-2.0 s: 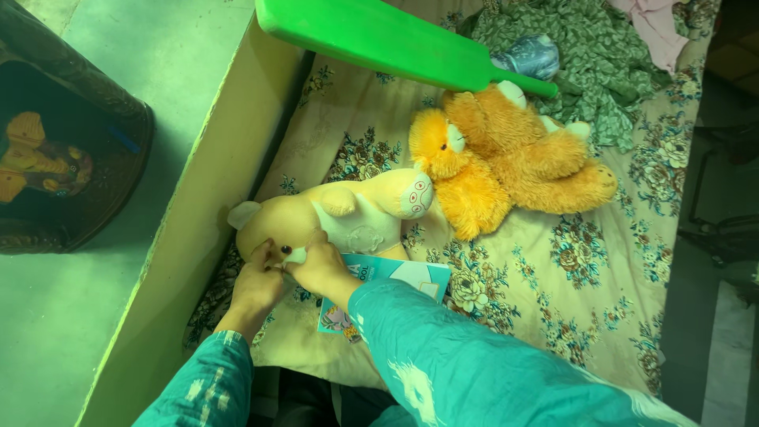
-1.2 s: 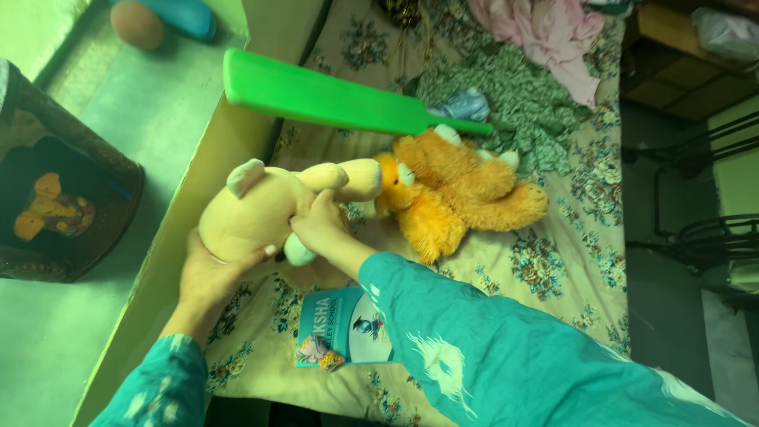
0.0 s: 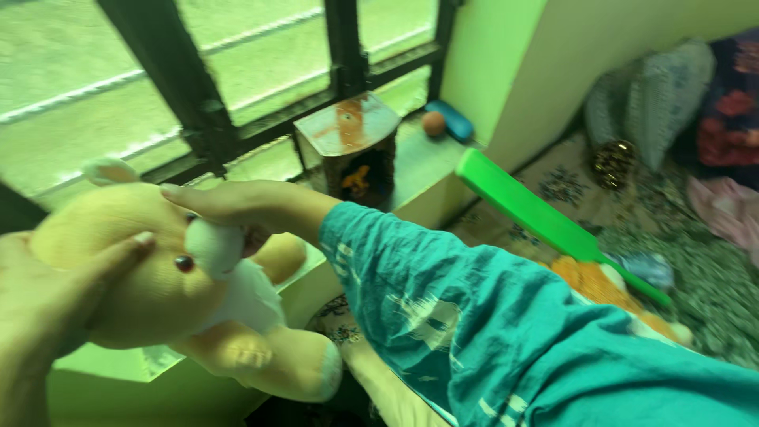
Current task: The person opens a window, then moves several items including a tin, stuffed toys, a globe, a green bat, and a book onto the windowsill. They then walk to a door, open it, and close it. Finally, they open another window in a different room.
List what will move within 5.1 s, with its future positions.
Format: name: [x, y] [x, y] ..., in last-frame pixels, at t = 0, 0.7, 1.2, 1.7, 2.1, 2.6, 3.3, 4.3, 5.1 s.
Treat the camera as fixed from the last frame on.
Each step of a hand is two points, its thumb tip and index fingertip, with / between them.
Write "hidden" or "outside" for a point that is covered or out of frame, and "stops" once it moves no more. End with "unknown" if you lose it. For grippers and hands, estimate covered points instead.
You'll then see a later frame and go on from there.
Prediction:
cream teddy bear: [190, 291] [104, 272] [106, 265] [86, 255] stops
large golden-brown teddy bear: [617, 297] [617, 297] [617, 297] [617, 297] [617, 297] [617, 297] [617, 297] [616, 320] [530, 363]
left hand: [153, 238]/[50, 260] [89, 249]/outside [64, 232]/outside [171, 226]/[122, 208] [301, 237]/[288, 226] [493, 273]/[490, 255] [558, 330]/[560, 311] [555, 323]/[582, 322] [530, 338]/[484, 292]
right hand: [162, 187]/[190, 231] [107, 259]/[116, 224] [128, 223]/[167, 217] [200, 225]/[215, 237] [296, 234]/[297, 245] [509, 272]/[502, 278] [614, 383]/[605, 390] [591, 343]/[614, 338] [521, 361]/[516, 364]

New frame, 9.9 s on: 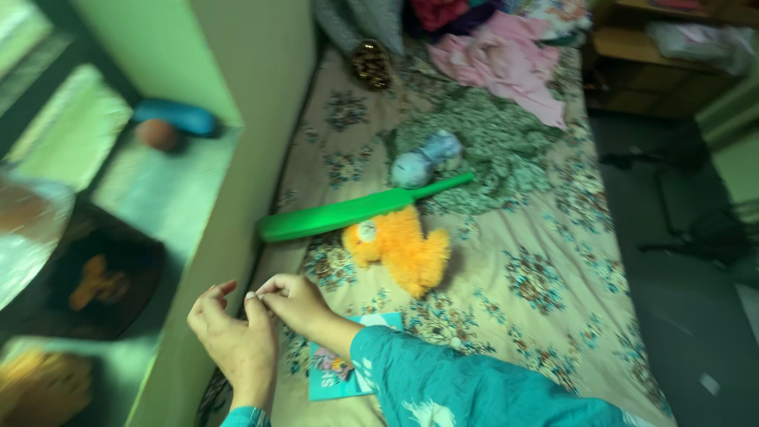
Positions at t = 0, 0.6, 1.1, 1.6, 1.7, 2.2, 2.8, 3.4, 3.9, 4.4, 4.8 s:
large golden-brown teddy bear: [42, 385] [42, 385] [42, 385] [42, 385] [42, 385] [42, 385] [42, 385] [42, 385] outside outside outside
blue round-headed coin bank: [425, 160] [425, 160] [425, 160] [430, 155] [427, 156] [431, 152] [354, 192] [182, 321] outside [25, 416] outside
left hand: [251, 295]/[229, 285] [373, 238]/[368, 228] [410, 186]/[408, 175] [424, 175]/[417, 141] [423, 178]/[412, 145] [425, 178]/[414, 144] [384, 179]/[358, 162] [126, 267]/[145, 271] outside outside/[32, 354] outside
right hand: [261, 292]/[259, 293] [393, 227]/[388, 228] [426, 188]/[436, 176] [419, 181]/[433, 145] [416, 185]/[432, 144] [414, 187]/[433, 145] [381, 214]/[377, 159] [232, 365]/[206, 273] outside/[77, 369] outside/[60, 359] outside/[31, 354]

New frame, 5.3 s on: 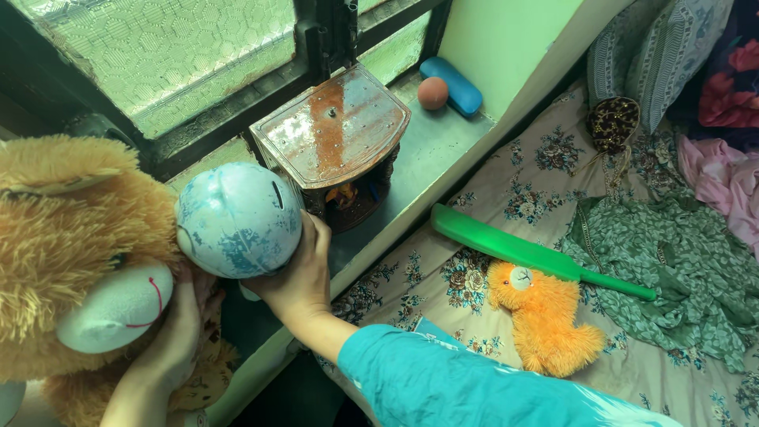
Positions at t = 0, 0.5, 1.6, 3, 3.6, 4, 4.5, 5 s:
large golden-brown teddy bear: [89, 279] [97, 275] [201, 299] hidden hidden hidden hidden hidden
blue round-headed coin bank: [240, 225] [241, 216] [251, 212] hidden hidden hidden hidden hidden
green plastic cricket bat: [531, 255] [531, 255] [531, 255] [524, 246] [569, 234] [684, 162] outside outside
left hand: [182, 257]/[215, 256] [203, 262]/[220, 250] [323, 287]/[297, 292] [496, 262]/[504, 231] [518, 268]/[520, 216] [590, 225]/[590, 146] [541, 69]/outside [485, 39]/[431, 5]
right hand: [241, 275]/[300, 208] [237, 265]/[304, 218] [338, 300]/[364, 265] [510, 254]/[520, 261] [535, 247]/[529, 254] [613, 198]/[614, 187] [523, 53]/[541, 18] [473, 35]/[489, 18]

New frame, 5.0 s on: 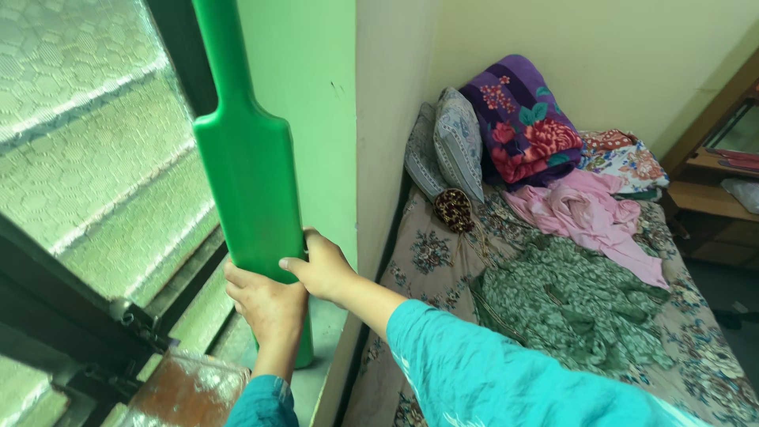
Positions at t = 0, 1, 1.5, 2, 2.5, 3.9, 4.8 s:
small fluffy orange plush animal: outside outside outside outside [485, 415] [333, 375] [333, 377]
green plastic cricket bat: [255, 196] [222, 172] [222, 172] [222, 172] [222, 172] [222, 172] [260, 250]
left hand: [297, 258]/[231, 255] [306, 283]/[239, 245] [437, 410]/[415, 357] outside outside [301, 360]/[253, 331] [289, 280]/[206, 280]
right hand: [284, 261]/[294, 235] [312, 284]/[314, 279] [446, 402]/[446, 394] outside outside [372, 397]/[381, 360] [367, 400]/[381, 368]

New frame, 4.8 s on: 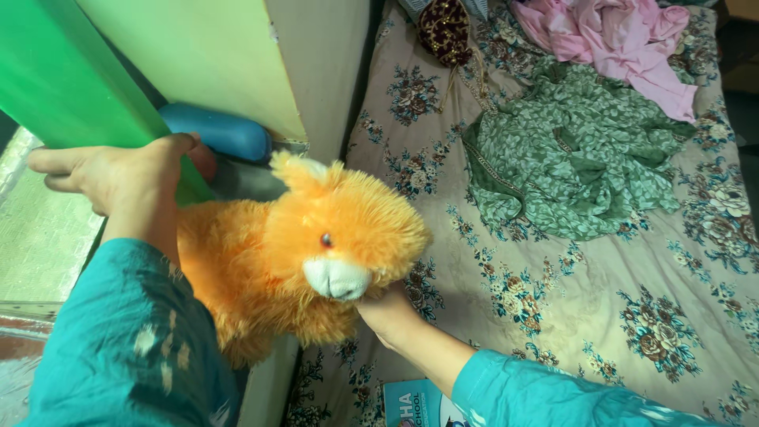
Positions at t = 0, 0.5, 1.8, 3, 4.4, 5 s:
small fluffy orange plush animal: [291, 261] [269, 247] [205, 246] hidden [185, 291] [185, 291]
green plastic cricket bat: [77, 83] [53, 73] outside stops
teal school notebook with floral bow: [421, 406] [421, 406] [421, 406] [420, 410] [170, 401] [22, 381]
left hand: [194, 140]/[37, 149] [199, 149]/[20, 151] [241, 187]/[191, 189] outside outside outside
right hand: [335, 287]/[351, 246] [308, 293]/[317, 254] [310, 319]/[339, 267] outside/[500, 423] outside/[281, 392] [88, 351]/[81, 302]

